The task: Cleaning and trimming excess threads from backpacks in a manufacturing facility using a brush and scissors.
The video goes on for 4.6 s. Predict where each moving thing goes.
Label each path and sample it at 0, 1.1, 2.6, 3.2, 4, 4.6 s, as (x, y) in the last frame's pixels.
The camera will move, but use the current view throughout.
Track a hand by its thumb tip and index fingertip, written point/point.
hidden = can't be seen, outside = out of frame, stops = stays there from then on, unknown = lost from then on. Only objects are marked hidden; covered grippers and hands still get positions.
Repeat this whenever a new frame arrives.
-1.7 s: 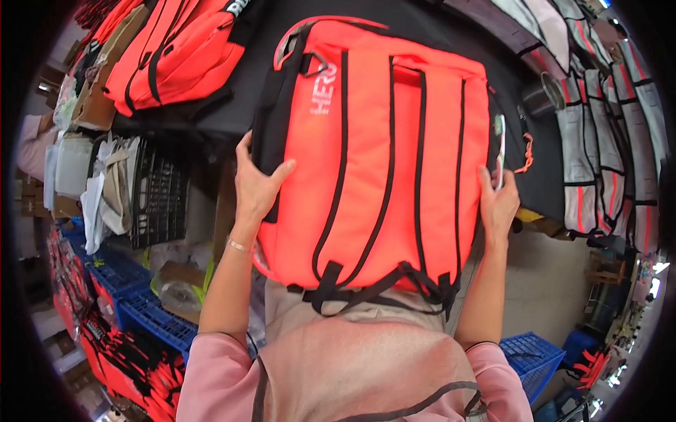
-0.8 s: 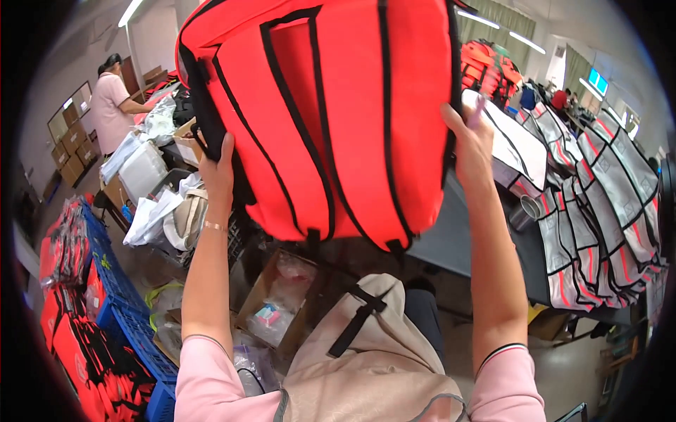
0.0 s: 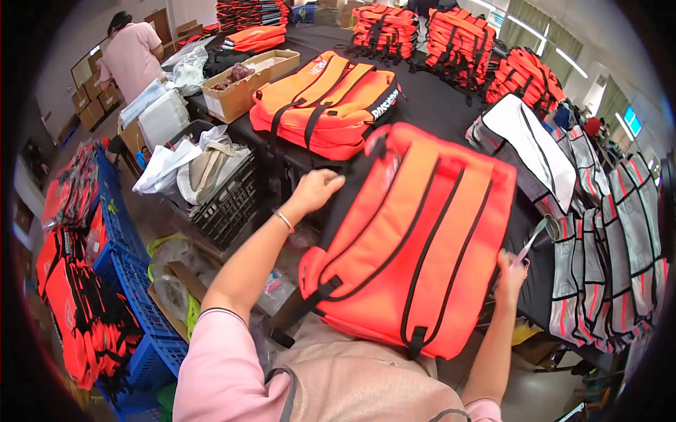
neon orange backpack: (412, 237) (353, 41) (344, 88) stops
toothbrush: (530, 243) (487, 41) (538, 161) (544, 88) (507, 212) (548, 280)
pink patterned bag with black trim: (528, 148) (528, 148) (530, 144) (526, 111) (449, 185) (483, 189)
left hand: (345, 179)/(335, 178) (267, 9)/(267, 4) (303, 217)/(310, 212) (381, 223)/(389, 220) (395, 244)/(381, 229) (405, 252)/(433, 235)
right hand: (502, 251)/(500, 261) (464, 44)/(466, 46) (528, 160)/(519, 168) (535, 97)/(532, 113) (492, 223)/(490, 237) (542, 297)/(548, 292)

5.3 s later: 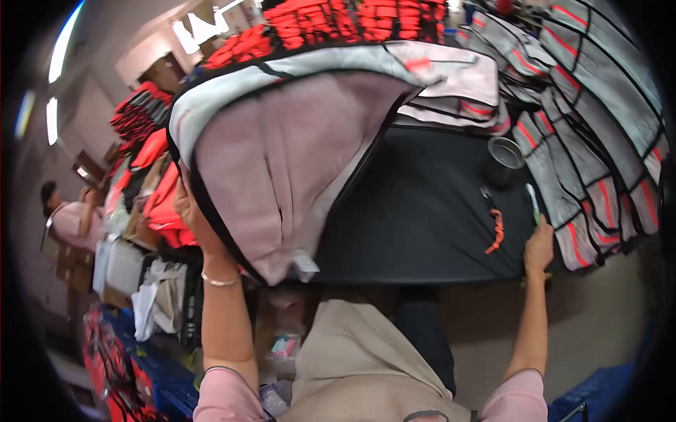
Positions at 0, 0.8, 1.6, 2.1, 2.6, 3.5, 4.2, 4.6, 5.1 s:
pink patterned bag with black trim: (285, 158) (308, 232) (334, 237) (309, 231) (286, 224) (332, 235) (316, 245) (347, 240) (353, 236)
left hand: (196, 175)/(210, 176) (225, 268)/(234, 257) (273, 277)/(284, 269) (359, 305)/(362, 295) (328, 278)/(326, 283) (305, 277)/(302, 274) (274, 311)/(279, 298) (258, 298)/(264, 283) (265, 292)/(263, 282)
right hand: (535, 227)/(540, 213) (541, 220)/(547, 206) (378, 285)/(378, 262) (355, 293)/(352, 285) (328, 281)/(324, 264) (354, 320)/(366, 292) (340, 279)/(337, 275) (400, 233)/(403, 228) (482, 212)/(487, 209)

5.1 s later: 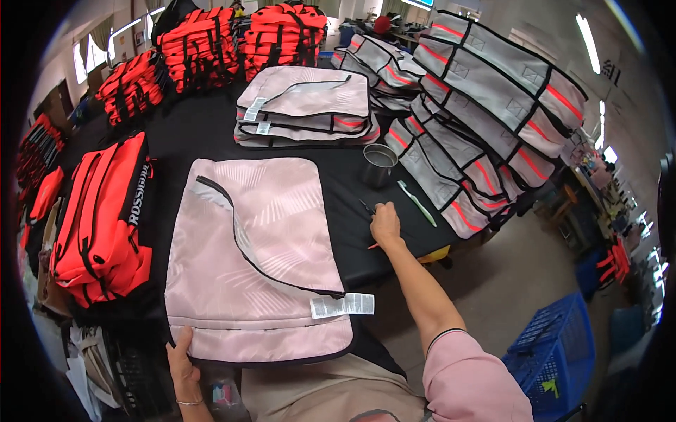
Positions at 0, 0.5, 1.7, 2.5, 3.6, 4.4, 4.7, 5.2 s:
pink patterned bag with black trim: (257, 256) (276, 263) (259, 272) (260, 273) (288, 267) (287, 268) (290, 265) (293, 263)
thread snips with orange cord: (369, 209) (221, 301) (268, 323) (266, 321) (319, 298) (309, 321) (310, 313) (306, 312)
left hand: (189, 328)/(182, 320) (247, 328)/(246, 319) (256, 336)/(251, 313) (258, 335)/(254, 318) (290, 336)/(302, 328) (291, 335)/(305, 324) (300, 337)/(299, 323) (301, 337)/(298, 321)
right hand: (373, 213)/(377, 209) (252, 296)/(227, 283) (283, 325)/(280, 312) (280, 324)/(279, 311) (316, 304)/(319, 295) (321, 324)/(320, 311) (304, 326)/(311, 306) (314, 317)/(315, 300)

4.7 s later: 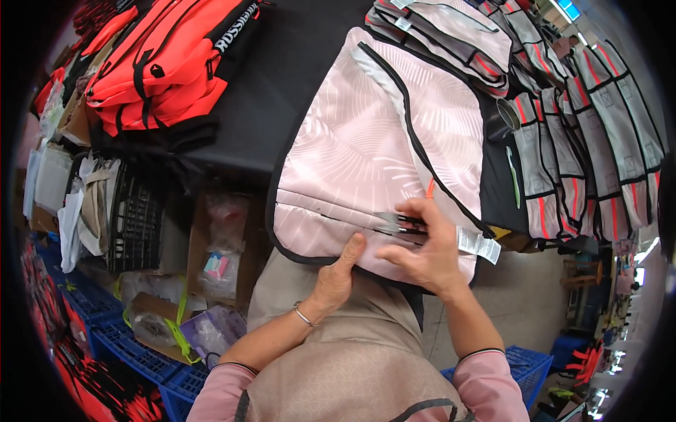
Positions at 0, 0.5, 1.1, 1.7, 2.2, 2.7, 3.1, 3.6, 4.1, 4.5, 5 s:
thread snips with orange cord: (401, 224) (392, 220) (383, 224) (382, 221) (392, 209) (450, 239) (436, 242) (439, 240) (443, 216) (464, 253) (464, 252)
left hand: (353, 245)/(356, 229) (353, 246)/(354, 226) (344, 234)/(359, 233) (346, 233)/(355, 228) (382, 276)/(386, 260) (393, 255)/(397, 248) (393, 256)/(397, 245) (393, 255)/(397, 245) (400, 261)/(397, 255) (406, 258)/(405, 253) (412, 258)/(409, 244)
right hand: (382, 236)/(400, 217) (396, 230)/(408, 212) (394, 231)/(404, 214) (386, 234)/(396, 214) (384, 210)/(394, 198) (434, 245)/(446, 232) (424, 252)/(439, 241) (426, 251)/(440, 242) (433, 220)/(432, 216) (444, 260)/(458, 249) (445, 260)/(461, 250)

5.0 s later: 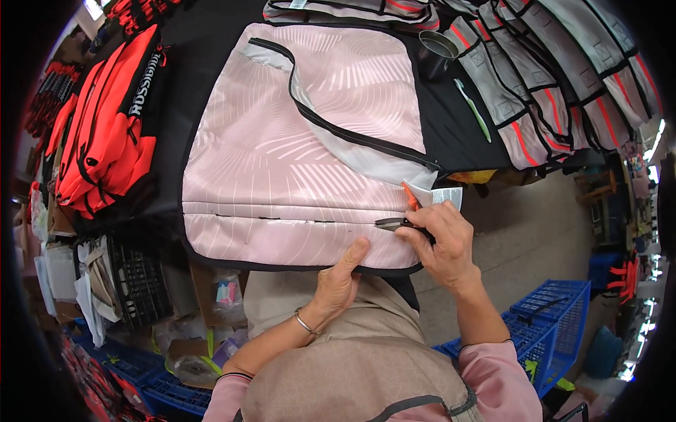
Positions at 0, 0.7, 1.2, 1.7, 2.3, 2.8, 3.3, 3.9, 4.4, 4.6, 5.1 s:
toothbrush: (473, 110) (473, 110) (473, 110) (473, 110) (480, 91) (453, 56) (457, 57) (456, 49) (254, 84) (246, 95) (272, 114)
pink patterned bag with black trim: (308, 148) (307, 148) (303, 144) (286, 145) (303, 133) (295, 150) (292, 155) (295, 158) (294, 166) (295, 163) (303, 162)
thread snips with orange cord: (399, 224) (396, 222) (435, 173) (441, 105) stops
left hand: (361, 241)/(364, 224) (359, 240)/(363, 227) (329, 244)/(338, 241) (199, 244)/(197, 231) (228, 200)/(218, 169) (227, 228)/(222, 229) (277, 90)/(284, 78) (252, 84)/(235, 75) (230, 118)/(226, 107) (229, 123)/(229, 112) (228, 132)/(226, 119)
right hand: (399, 233)/(413, 217) (398, 229)/(410, 215) (437, 173)/(430, 178) (449, 108)/(453, 102) (490, 113)/(489, 113) (463, 57)/(464, 62) (467, 65)/(469, 70) (468, 64)/(468, 67) (292, 99)/(289, 95) (283, 106)/(284, 104) (314, 135)/(312, 130)

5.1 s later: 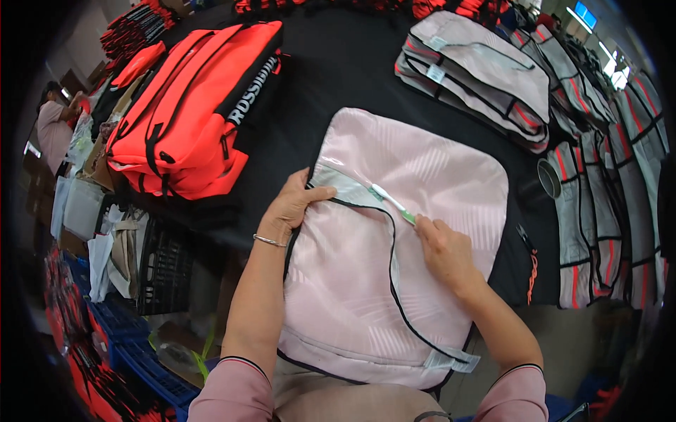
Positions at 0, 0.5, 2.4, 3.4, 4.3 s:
toothbrush: (397, 208) (415, 263) (468, 335) (509, 275) (456, 271)
pink patterned bag with black trim: (393, 248) (387, 257) (377, 255) (373, 258) (358, 258)
left hand: (336, 193)/(332, 172) (316, 203)/(314, 182) (297, 186)/(297, 172) (368, 339)/(367, 312) (259, 336)/(239, 319)
right hand: (419, 234)/(419, 229) (424, 302)/(423, 276) (486, 346)/(480, 335) (496, 287)/(503, 277) (438, 288)/(459, 266)

